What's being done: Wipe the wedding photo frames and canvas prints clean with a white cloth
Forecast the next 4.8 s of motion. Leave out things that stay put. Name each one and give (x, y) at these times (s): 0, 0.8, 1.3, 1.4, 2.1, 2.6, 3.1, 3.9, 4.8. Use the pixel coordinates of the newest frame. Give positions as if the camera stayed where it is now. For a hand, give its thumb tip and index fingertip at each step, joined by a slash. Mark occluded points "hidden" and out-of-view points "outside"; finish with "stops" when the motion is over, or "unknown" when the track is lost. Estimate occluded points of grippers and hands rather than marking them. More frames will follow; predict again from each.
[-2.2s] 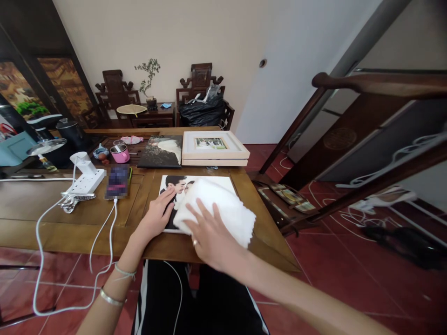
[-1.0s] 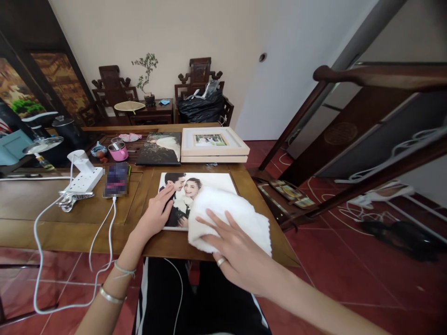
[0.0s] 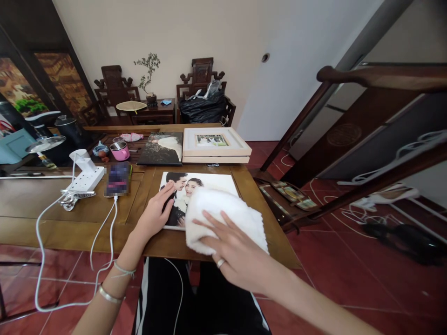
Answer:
white cloth: (225, 221) (197, 173) (234, 185) (236, 195) (235, 179) (251, 244) (230, 177) (235, 197) (238, 224)
right hand: (218, 252)/(196, 243) (188, 181)/(179, 182) (230, 192)/(215, 189) (235, 209)/(218, 204) (231, 183)/(218, 181) (258, 283)/(237, 281) (226, 186)/(210, 183) (234, 211)/(216, 205) (241, 253)/(221, 250)

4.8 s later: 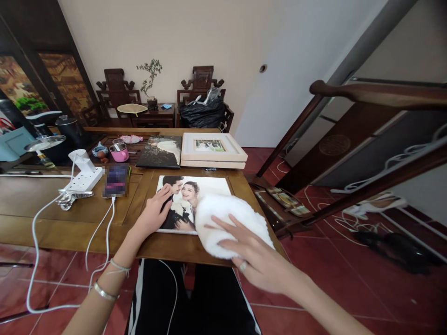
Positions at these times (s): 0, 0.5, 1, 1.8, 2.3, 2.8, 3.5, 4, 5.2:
white cloth: (233, 227) (220, 183) (230, 225) (224, 225) (209, 181) (218, 221) (206, 182) (221, 228) (214, 189)
right hand: (235, 255)/(215, 253) (215, 195)/(200, 190) (233, 251)/(214, 249) (226, 254)/(204, 251) (202, 193)/(186, 191) (215, 252)/(192, 245) (193, 194)/(182, 190) (217, 261)/(194, 252) (200, 199)/(187, 197)

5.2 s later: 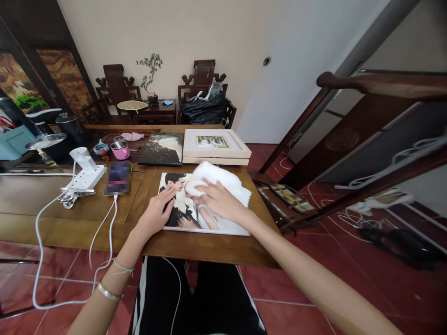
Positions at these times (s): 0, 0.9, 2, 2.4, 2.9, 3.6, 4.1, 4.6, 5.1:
white cloth: (217, 186) (236, 188) (257, 228) (251, 216) (243, 200) (237, 195) (246, 228) (227, 189) (223, 240)
right hand: (203, 196)/(190, 195) (230, 203)/(215, 197) (234, 233)/(222, 218) (225, 215)/(217, 205) (220, 199)/(215, 191) (216, 196)/(210, 187) (221, 249)/(209, 229) (209, 200)/(200, 190) (244, 270)/(209, 274)

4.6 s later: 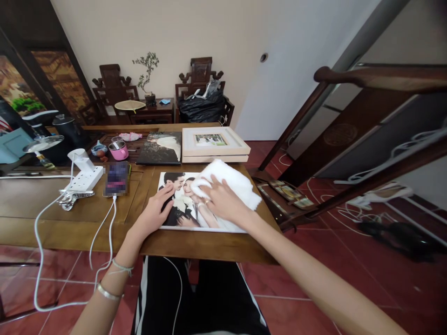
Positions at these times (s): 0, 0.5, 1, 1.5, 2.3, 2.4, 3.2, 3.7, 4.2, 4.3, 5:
white cloth: (226, 187) (223, 239) (216, 172) (227, 235) (208, 201) (209, 224) (203, 193) (211, 196) (188, 201) (191, 213) (181, 172)
left hand: (174, 201)/(179, 190) (174, 201)/(179, 189) (174, 201)/(178, 189) (174, 201)/(179, 189) (175, 201)/(179, 188) (174, 201)/(179, 188) (171, 200)/(177, 186) (170, 200)/(175, 186) (158, 190)/(163, 175) (160, 191)/(165, 176) (171, 199)/(176, 188)
right hand: (208, 199)/(199, 189) (244, 268)/(209, 273) (222, 187)/(200, 183) (241, 265)/(209, 266) (212, 228)/(184, 222) (218, 253)/(186, 250) (203, 214)/(180, 210) (216, 217)/(190, 214) (183, 224)/(165, 222) (190, 239)/(169, 241) (181, 184)/(166, 185)

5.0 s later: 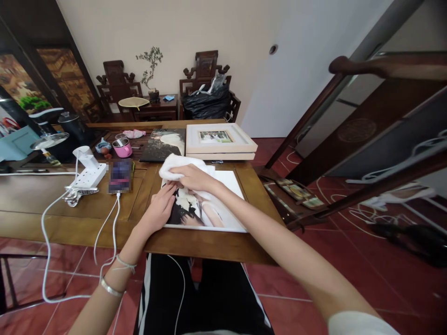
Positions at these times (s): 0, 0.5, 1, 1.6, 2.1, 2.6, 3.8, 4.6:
white cloth: (185, 169) (226, 174) (246, 225) (227, 171) (248, 234) (228, 170) (224, 175) (214, 170)
right hand: (185, 181)/(169, 182) (227, 182)/(207, 179) (268, 256)/(230, 253) (238, 184)/(217, 182) (278, 267)/(243, 270) (235, 180)/(218, 177) (232, 189)/(210, 188) (219, 184)/(200, 186)

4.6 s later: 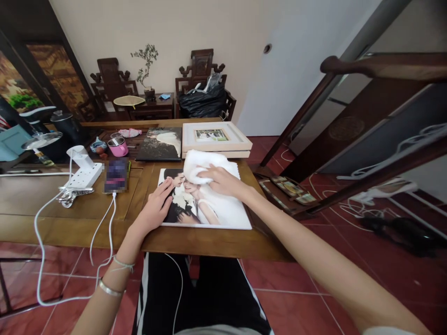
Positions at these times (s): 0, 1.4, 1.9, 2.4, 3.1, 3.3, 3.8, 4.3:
white cloth: (210, 168) (204, 194) (198, 182) (199, 186) (200, 181) (189, 199) (211, 188) (187, 168)
left hand: (172, 197)/(177, 183) (171, 197)/(177, 183) (171, 196)/(177, 184) (171, 196)/(177, 183) (169, 193)/(174, 179) (163, 189)/(169, 176) (173, 195)/(177, 182) (173, 196)/(178, 187)
right hand: (215, 182)/(196, 185) (214, 220)/(187, 217) (205, 201)/(183, 198) (206, 207)/(184, 204) (198, 200)/(179, 194) (191, 221)/(171, 223) (217, 206)/(194, 206) (189, 181)/(175, 183)

